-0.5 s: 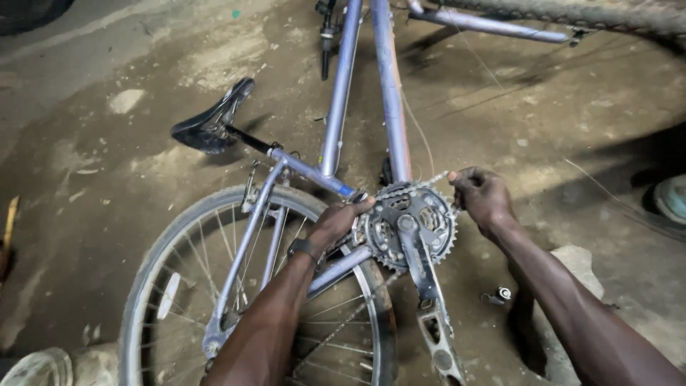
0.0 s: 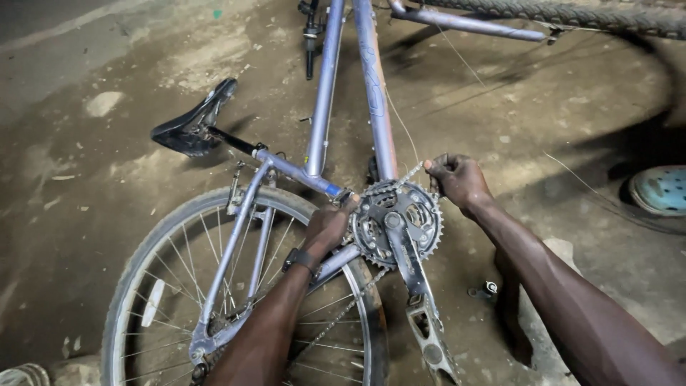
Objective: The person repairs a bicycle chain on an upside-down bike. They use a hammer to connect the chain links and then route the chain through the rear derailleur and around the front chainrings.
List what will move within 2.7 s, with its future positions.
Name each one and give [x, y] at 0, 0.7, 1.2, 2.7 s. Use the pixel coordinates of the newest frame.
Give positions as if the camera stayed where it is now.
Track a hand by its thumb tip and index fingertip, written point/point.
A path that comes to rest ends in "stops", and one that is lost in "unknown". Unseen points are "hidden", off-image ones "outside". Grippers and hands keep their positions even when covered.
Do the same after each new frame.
metal bicycle chain: [409, 175] [413, 181] [411, 179] [394, 178]
right hand: [427, 164]/[429, 173] [437, 180]/[442, 191] [429, 172]/[432, 182] [402, 179]/[401, 162]

